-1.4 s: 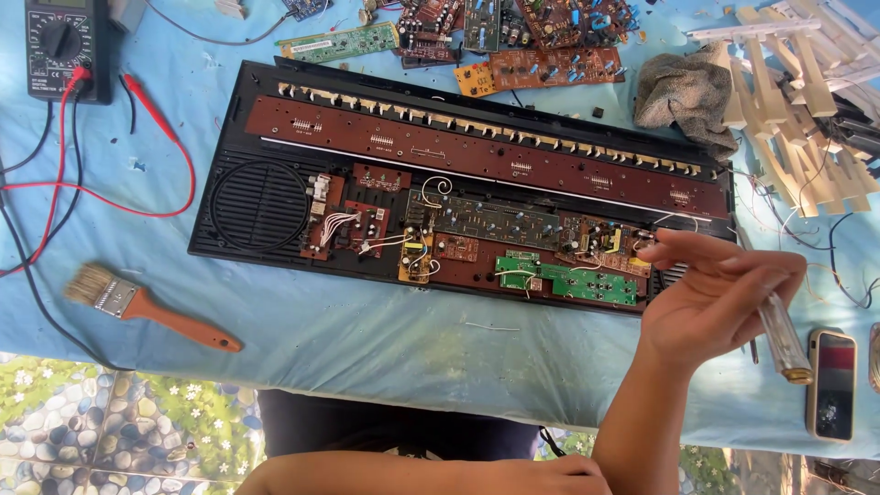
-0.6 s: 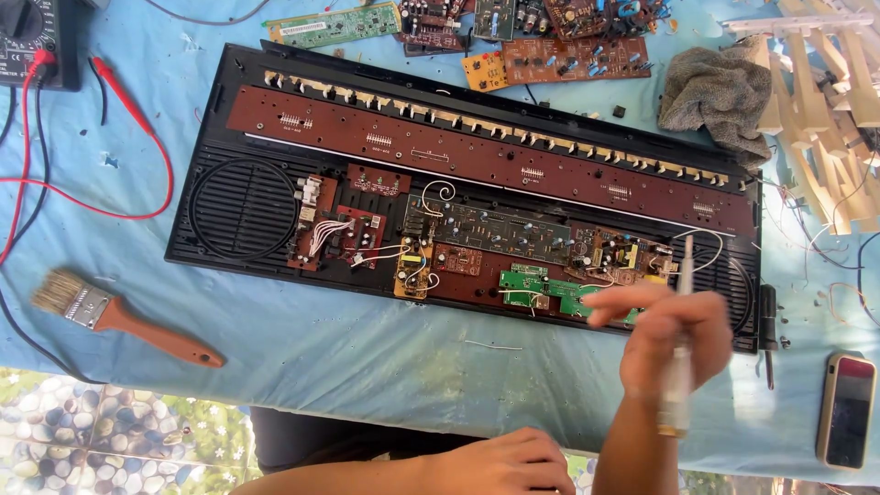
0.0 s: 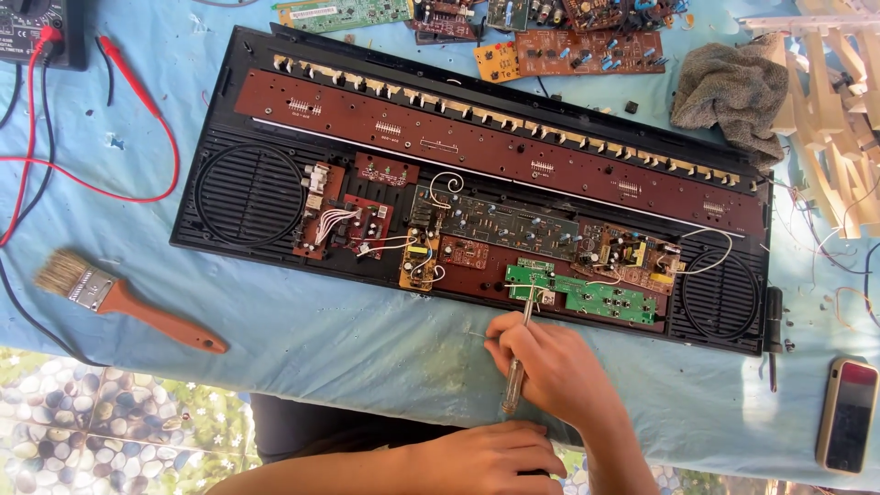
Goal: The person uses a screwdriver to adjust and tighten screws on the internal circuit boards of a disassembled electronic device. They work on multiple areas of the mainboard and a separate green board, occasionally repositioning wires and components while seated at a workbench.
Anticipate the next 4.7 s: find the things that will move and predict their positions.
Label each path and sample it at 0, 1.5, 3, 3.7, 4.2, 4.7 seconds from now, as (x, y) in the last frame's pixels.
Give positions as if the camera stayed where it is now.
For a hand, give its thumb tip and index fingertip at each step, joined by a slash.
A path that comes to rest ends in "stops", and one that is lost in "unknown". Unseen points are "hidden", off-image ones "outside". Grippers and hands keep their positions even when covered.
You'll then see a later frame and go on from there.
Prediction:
clear-handled tester screwdriver: (520, 355) (622, 252) (584, 284) (590, 279) (584, 281) (594, 284)
short white wire piece: (484, 334) (566, 236) (573, 253) (581, 246) (574, 249) (573, 253)
left hand: outside (528, 222)/(534, 205) (520, 248)/(526, 238) (539, 264)/(535, 232) (526, 247)/(523, 243) (520, 249)/(516, 248)
right hand: (494, 345)/(515, 358) (581, 233)/(614, 245) (549, 251)/(547, 240) (560, 244)/(554, 235) (549, 252)/(550, 243) (566, 250)/(563, 238)

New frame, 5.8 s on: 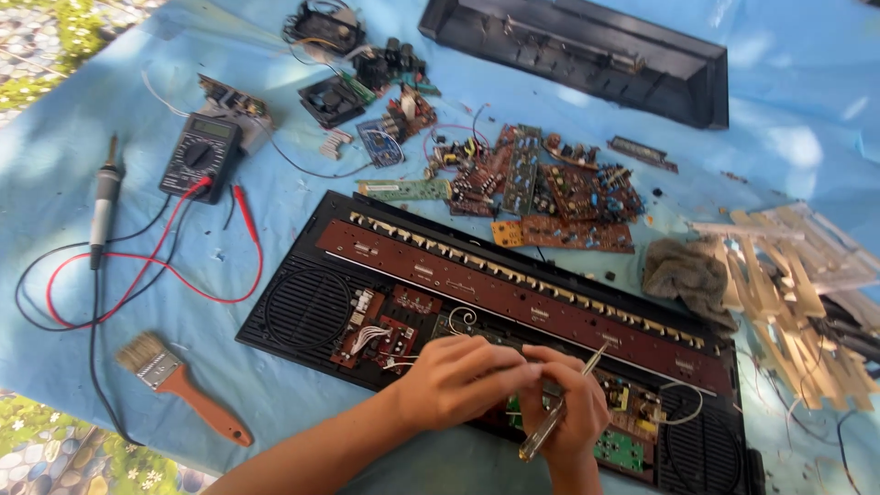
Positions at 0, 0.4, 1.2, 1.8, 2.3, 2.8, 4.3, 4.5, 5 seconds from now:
clear-handled tester screwdriver: (562, 403) (587, 396) (556, 382) (561, 380) (574, 378) (606, 378) (582, 358) (588, 355) (573, 348)
short white wire piece: (547, 358) (542, 351) (528, 346) (526, 346) (533, 339) (585, 325) (534, 328) (549, 322) (535, 321)
left hand: (514, 387)/(537, 370) (524, 349)/(525, 345) (507, 327)/(517, 335) (499, 325)/(514, 337) (512, 334)/(513, 337) (556, 467)/(530, 451) outside/(524, 474) outside/(525, 476) (562, 488)/(534, 471)
right hand: (525, 379)/(537, 367) (555, 357)/(555, 364) (527, 357)/(526, 356) (537, 350)/(530, 346) (549, 346)/(545, 348) (591, 341)/(587, 344) (554, 333)/(556, 333) (563, 328)/(563, 331) (549, 324)/(547, 327)

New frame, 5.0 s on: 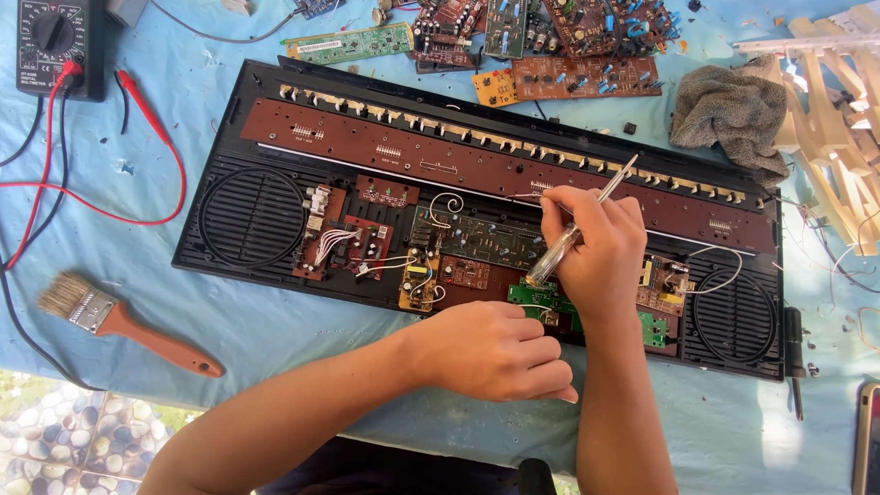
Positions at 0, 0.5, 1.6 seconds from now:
clear-handled tester screwdriver: (582, 221) (574, 216) (558, 218)
short white wire piece: (532, 195) (528, 189) (513, 193)
right hand: (549, 196)/(547, 200) (541, 191)/(539, 193) (528, 196)/(524, 200)

